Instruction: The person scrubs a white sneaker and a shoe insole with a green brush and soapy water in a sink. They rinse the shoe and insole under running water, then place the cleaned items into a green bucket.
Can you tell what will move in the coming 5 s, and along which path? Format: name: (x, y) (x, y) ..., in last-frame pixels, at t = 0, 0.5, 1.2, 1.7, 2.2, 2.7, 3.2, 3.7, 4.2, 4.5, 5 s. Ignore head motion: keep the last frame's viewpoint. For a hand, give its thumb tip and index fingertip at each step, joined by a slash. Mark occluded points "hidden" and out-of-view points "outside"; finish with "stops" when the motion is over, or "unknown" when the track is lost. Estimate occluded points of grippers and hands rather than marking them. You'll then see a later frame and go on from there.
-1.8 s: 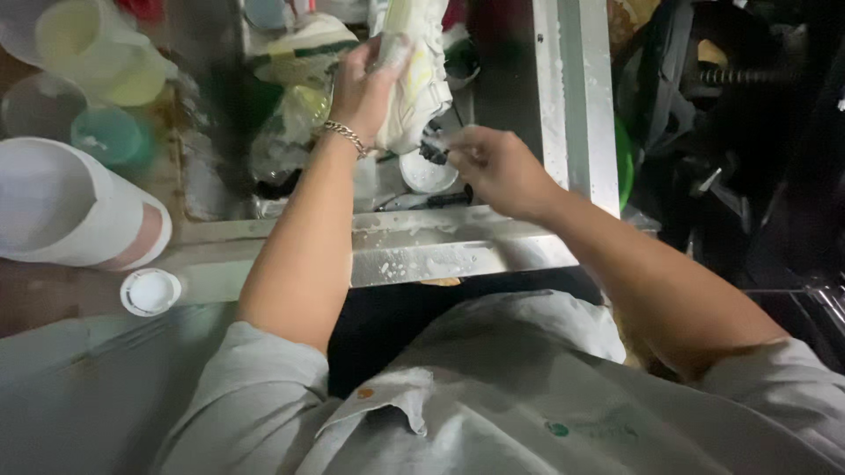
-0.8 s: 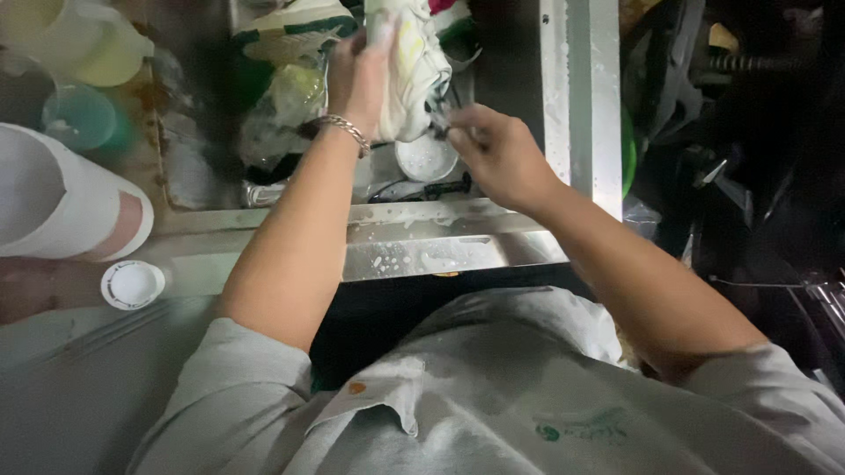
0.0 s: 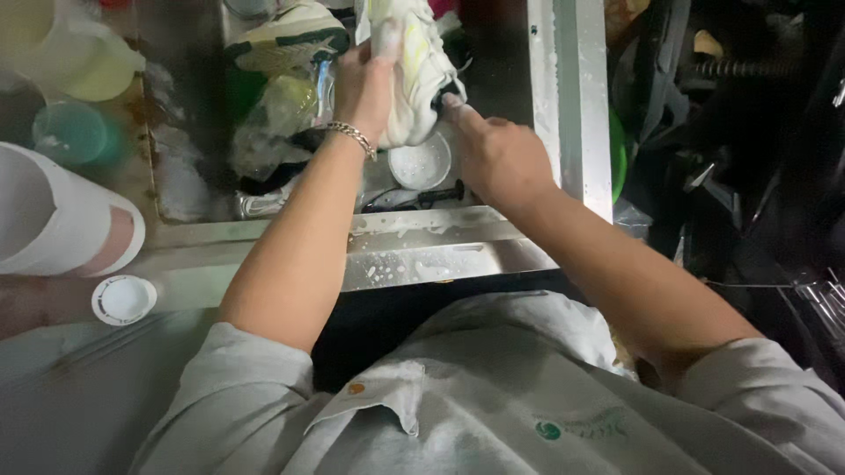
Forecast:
white sneaker with teal lining: (412, 73) (403, 53) (416, 63) (394, 63) (414, 60) (403, 59) (410, 61) (360, 52) (372, 49) (403, 59) (400, 38)
black handled brush: (449, 103) (437, 122) (451, 130) (434, 105) (450, 124) (442, 109) (442, 111) (441, 126) (439, 155) stops
left hand: (394, 23)/(409, 59) (372, 19)/(397, 48) (379, 28)/(425, 47) (367, 22)/(388, 57) (387, 19)/(411, 56) (386, 25)/(390, 70) (385, 26)/(399, 72) outside/(347, 20) (342, 30)/(365, 37) (368, 59)/(376, 71) outside
right hand: (462, 144)/(447, 100) (452, 133)/(462, 146) (468, 139)/(450, 137) (443, 131)/(446, 135) (459, 138)/(446, 116) (458, 139)/(466, 157) (447, 114)/(439, 109) (469, 148)/(457, 144) (423, 84)/(421, 76) (416, 9)/(396, 34) outside/(399, 6)

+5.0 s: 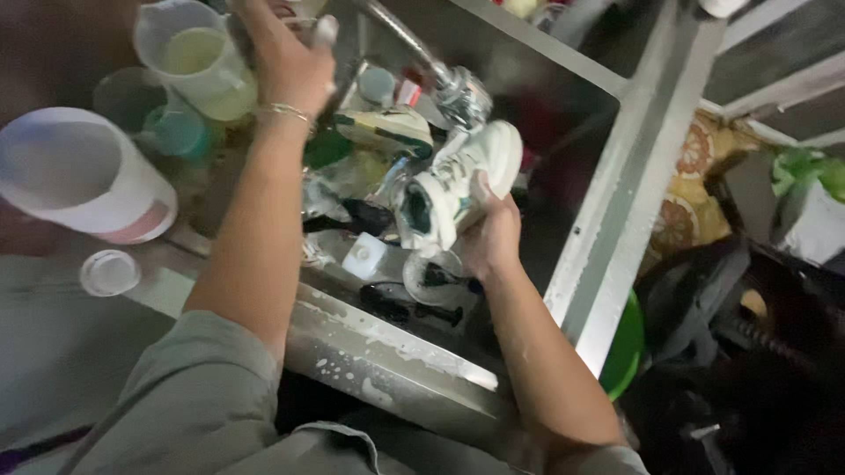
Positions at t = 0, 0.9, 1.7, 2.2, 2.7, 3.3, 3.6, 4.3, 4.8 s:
white sneaker with teal lining: (459, 185) (453, 179) (483, 139) (495, 139) (494, 140) (489, 154) (483, 164) (479, 173) (490, 156)
left hand: (319, 22)/outside (393, 187)/(389, 199) (473, 173)/(448, 168) (500, 137)/(472, 166) (509, 147)/(472, 172) (507, 163)/(479, 162) (509, 158)/(478, 163) (476, 154)/(499, 131) (514, 160)/(496, 134)
right hand: (475, 160)/(473, 160) (470, 167)/(468, 161) (494, 145)/(501, 132) (501, 139)/(512, 131) (518, 138)/(509, 136) (500, 149)/(464, 155) (499, 149)/(466, 164) (498, 137)/(456, 159) (500, 152)/(477, 151)

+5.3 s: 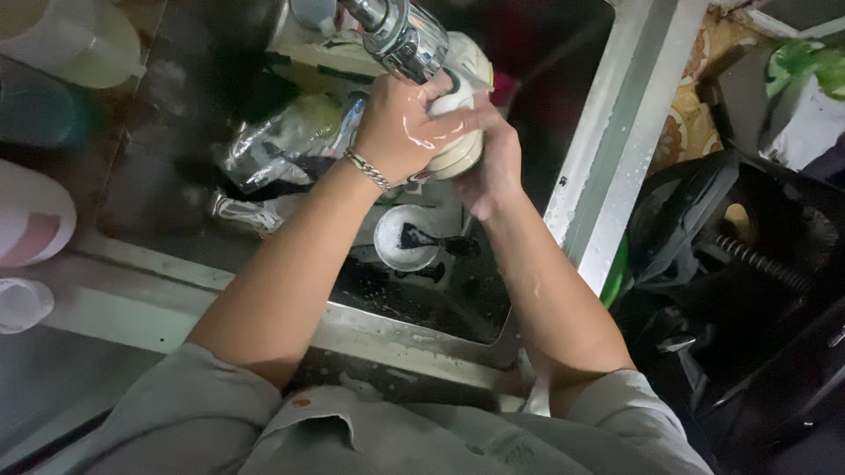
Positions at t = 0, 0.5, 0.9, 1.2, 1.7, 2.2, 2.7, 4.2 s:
white sneaker with teal lining: (459, 106) (511, 77) (502, 81) (538, 55) (553, 81) (555, 125) (613, 156) (560, 130)
left hand: (490, 114)/(435, 120) (486, 111)/(451, 121) (468, 111)/(428, 134) (458, 98)/(441, 99) (463, 108)/(455, 131) (470, 122)/(506, 83) (499, 154)/(499, 148) (467, 146)/(460, 160)
right hand: (457, 121)/(446, 86) (524, 72)/(539, 41) (502, 87)/(574, 47) (527, 86)/(595, 41) (585, 108)/(548, 82) (558, 146)/(526, 124) (607, 167)/(596, 118) (549, 111)/(555, 74)

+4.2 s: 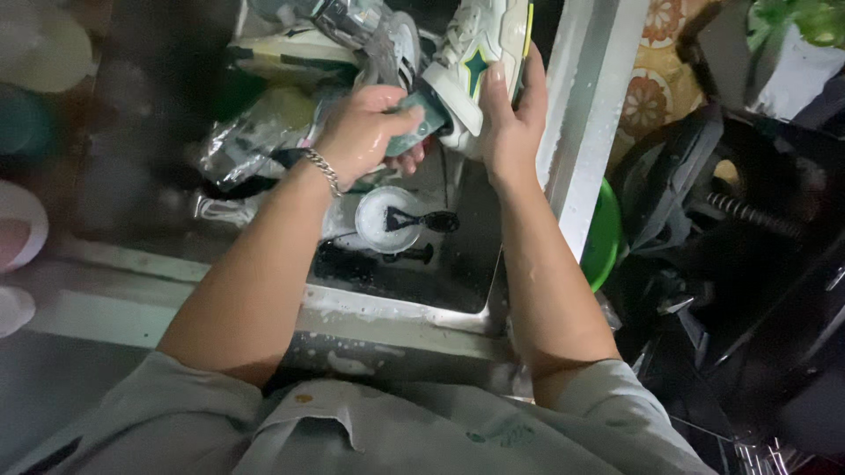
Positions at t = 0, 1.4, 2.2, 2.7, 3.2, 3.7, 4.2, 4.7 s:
white sneaker with teal lining: (482, 66) hidden hidden (409, 97) (386, 117) (375, 178) stops
teal shoe insole: (416, 119) (163, 247) (160, 219) (168, 208) (181, 205) (183, 203) (180, 212) (191, 245)
green scrub brush: hidden (448, 98) hidden hidden hidden hidden (469, 44) (436, 132)
left hand: (426, 115)/(422, 129) (199, 309)/(207, 261) (198, 288)/(199, 241) (212, 284)/(200, 246) (215, 281)/(208, 248) (215, 281)/(222, 259) (215, 284)/(193, 252) (205, 309)/(202, 271)
right hand: (500, 68)/(504, 32) (367, 72)/(359, 71) (398, 145)/(423, 82) (423, 117)/(440, 26) (408, 136)/(413, 58) (461, 64)/(471, 47) (474, 34)/(503, 17) (371, 241)/(376, 231)

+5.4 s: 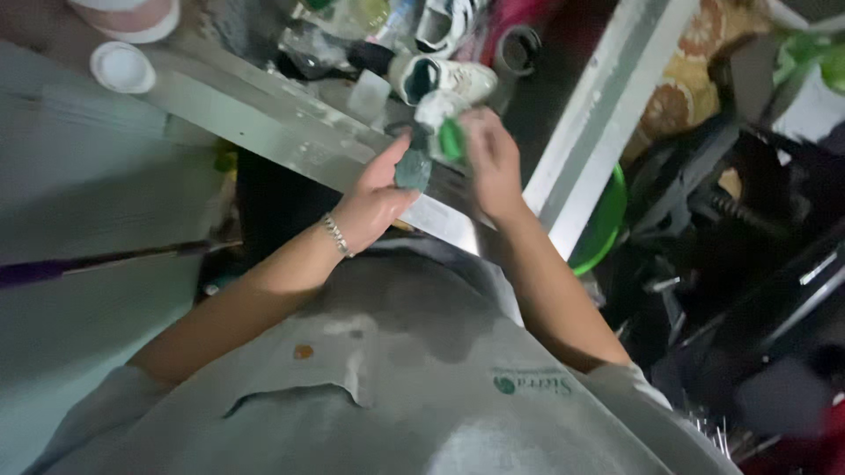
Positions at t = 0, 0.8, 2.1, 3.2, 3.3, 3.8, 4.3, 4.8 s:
teal shoe insole: (421, 148) (409, 154) (413, 183) (398, 191) (406, 198) (390, 209) (396, 203) (407, 192)
green scrub brush: (452, 139) (419, 168) (429, 166) (414, 204) (433, 168) (414, 203) (421, 196) (460, 155)
left hand: (419, 188)/(414, 134) (426, 196)/(432, 160) (425, 201)/(427, 158) (411, 221)/(411, 188) (408, 218)/(411, 188) (400, 221)/(399, 205) (400, 218)/(399, 197) (387, 226)/(388, 207)
right hand: (470, 126)/(459, 130) (415, 133)/(423, 153) (422, 132)/(426, 146) (397, 172)/(414, 185) (424, 139)/(436, 155) (403, 172)/(414, 183) (411, 165)/(416, 177) (456, 126)/(473, 140)

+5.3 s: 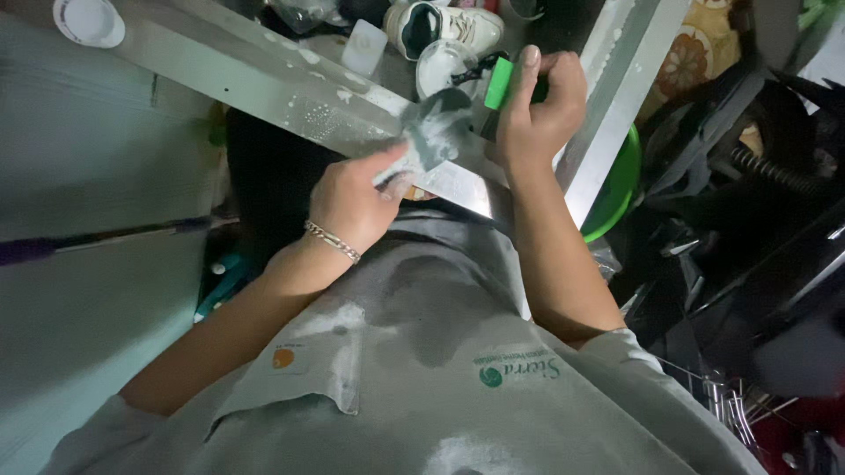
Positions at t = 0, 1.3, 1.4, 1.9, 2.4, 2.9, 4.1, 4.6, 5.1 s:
teal shoe insole: (428, 137) (421, 153) (422, 145) (422, 147) (415, 152) (401, 151) (391, 154) (417, 145) (425, 142)
green scrub brush: (502, 83) (430, 114) (444, 96) (449, 108) (428, 141) (414, 150) (401, 171) (457, 131) (473, 128)
left hand: (403, 184)/(405, 147) (411, 191)/(419, 159) (421, 196)/(419, 158) (409, 191)/(419, 160) (399, 195)/(415, 168) (387, 193)/(416, 163) (379, 196)/(417, 170) (378, 198)/(419, 166) (386, 196)/(406, 177)
right hand: (537, 55)/(531, 85) (442, 76)/(450, 104) (452, 61)/(461, 86) (452, 67)/(458, 91) (418, 102)/(433, 127) (420, 117)/(425, 136) (396, 133)/(405, 152) (465, 96)/(462, 111) (487, 101)/(482, 119)

